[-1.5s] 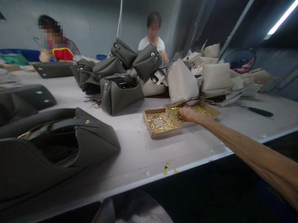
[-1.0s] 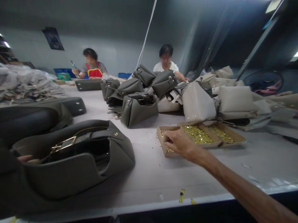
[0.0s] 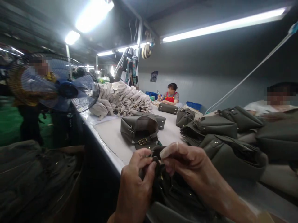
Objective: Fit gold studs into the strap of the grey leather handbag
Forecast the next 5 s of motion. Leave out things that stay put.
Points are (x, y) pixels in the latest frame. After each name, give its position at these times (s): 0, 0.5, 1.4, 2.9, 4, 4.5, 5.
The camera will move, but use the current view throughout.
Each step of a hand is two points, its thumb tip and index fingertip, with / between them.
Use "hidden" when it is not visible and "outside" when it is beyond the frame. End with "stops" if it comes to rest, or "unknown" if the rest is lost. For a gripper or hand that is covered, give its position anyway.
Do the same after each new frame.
grey leather handbag: (175, 192) (167, 189) (180, 195) (178, 180) hidden hidden (170, 192)
left hand: (153, 161)/(151, 153) (155, 160)/(154, 159) (148, 168)/(151, 154) (147, 154)/(151, 153) unknown
right hand: (166, 161)/(163, 162) (161, 162)/(159, 163) (160, 165)/(160, 168) (153, 167)/(150, 172) (217, 167)/(208, 163) (258, 213)/(253, 213) (191, 165)/(188, 165)

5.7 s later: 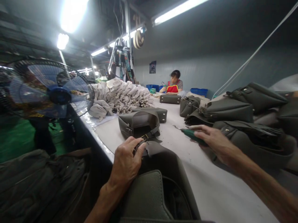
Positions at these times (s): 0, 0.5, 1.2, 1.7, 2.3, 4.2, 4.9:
grey leather handbag: (158, 186) (145, 209) (145, 203) (145, 203) (158, 222) (144, 208) (137, 207)
green-handled awl: (192, 134) (173, 196) (171, 191) (169, 189) (168, 191) (239, 184) (239, 184)
left hand: (143, 142)/(145, 140) (135, 153)/(137, 151) (137, 156)/(139, 154) (137, 159)/(139, 156) (142, 164)/(145, 159) (139, 152)/(139, 149) (138, 153)/(140, 150)
right hand: (195, 130)/(190, 130) (173, 209)/(155, 183) (174, 199)/(158, 175) (170, 210)/(155, 185) (168, 200)/(158, 191) (160, 196)/(157, 204) (143, 175)/(139, 176)

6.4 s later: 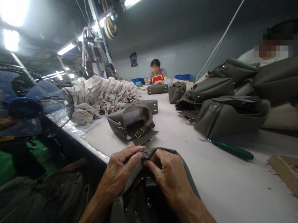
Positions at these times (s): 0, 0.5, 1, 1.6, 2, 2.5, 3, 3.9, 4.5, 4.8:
grey leather handbag: (147, 192) (148, 195) (148, 208) (167, 200) (155, 187) (165, 190) (174, 210) (171, 210) (168, 208) (174, 211)
green-handled awl: (230, 149) (230, 149) (230, 149) (230, 149) (227, 145) (223, 148) (287, 198) (215, 171) (222, 178) (219, 177)
left hand: (142, 153)/(145, 148) (145, 154)/(149, 151) (147, 160)/(144, 150) (167, 146)/(164, 148) (160, 153)/(158, 149) (166, 150)/(170, 149) (177, 144)/(169, 160) (171, 164)/(176, 148) (172, 167)/(178, 151) (176, 167)/(181, 153)
right hand: (148, 163)/(153, 166) (149, 162)/(156, 166) (149, 158)/(153, 161) (218, 157)/(213, 156) (227, 151)/(219, 148) (228, 152)/(226, 151) (244, 188)/(221, 158) (220, 172)/(193, 163) (205, 164)/(188, 159) (222, 177)/(197, 168)

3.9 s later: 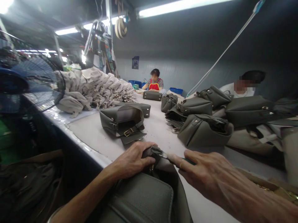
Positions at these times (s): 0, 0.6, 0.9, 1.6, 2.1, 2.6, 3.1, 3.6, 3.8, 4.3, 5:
grey leather handbag: (147, 195) (145, 194) (149, 196) (154, 200) (159, 193) (160, 193) (159, 193) (160, 199) (159, 194) (139, 178) (139, 186)
green-handled awl: (184, 162) (186, 170) (182, 168) (183, 166) (186, 173) (178, 174) (170, 164) (180, 170) (217, 181) (214, 178) (214, 178)
left hand: (153, 159)/(160, 147) (154, 162)/(160, 150) (157, 162)/(162, 152) (157, 163)/(161, 152) (155, 153)/(159, 144) (156, 150)/(159, 153) (156, 150)/(161, 149) (157, 156)/(159, 147) (151, 148)/(154, 139) (166, 135)/(166, 132) (149, 163)/(148, 167)
right hand: (188, 166)/(170, 159) (179, 160)/(167, 157) (188, 171)/(173, 163) (178, 166)/(166, 162) (186, 176)/(172, 163) (181, 179)/(169, 165) (182, 182)/(172, 172) (190, 193)/(176, 178) (219, 185)/(206, 163) (187, 149)/(185, 136) (162, 153)/(154, 138)

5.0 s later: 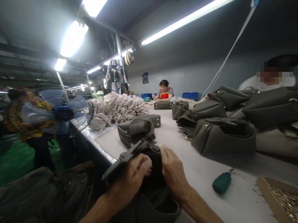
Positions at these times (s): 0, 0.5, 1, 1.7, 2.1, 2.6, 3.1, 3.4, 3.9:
grey leather handbag: (147, 186) (133, 209) (131, 216) (130, 219) outside (127, 222) (128, 217) (128, 219) (146, 196)
left hand: (152, 164)/(153, 170) (144, 166)/(138, 183) (143, 171)/(140, 178) (140, 175)/(140, 173) (139, 176)/(140, 176) (133, 175)/(135, 176) (134, 171)/(134, 172) (130, 172)/(133, 171) (156, 165)/(153, 160)
right hand: (167, 158)/(159, 145) (154, 179)/(146, 164) (155, 188)/(147, 159) (151, 194)/(142, 163) (142, 203)/(138, 169) (141, 199)/(140, 168) (151, 200)/(140, 169) (152, 201)/(141, 169) (171, 202)/(161, 165)

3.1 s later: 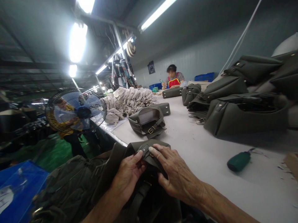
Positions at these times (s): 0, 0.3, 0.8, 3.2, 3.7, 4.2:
grey leather handbag: (142, 186) (143, 187) (152, 166) hidden hidden (177, 161)
left hand: (143, 151)/(145, 153) (141, 153)/(144, 152) (158, 140)/(157, 139) unknown
right hand: (162, 175)/(150, 150) (163, 175)/(150, 150) (177, 173)/(165, 142) outside outside (296, 162)/outside

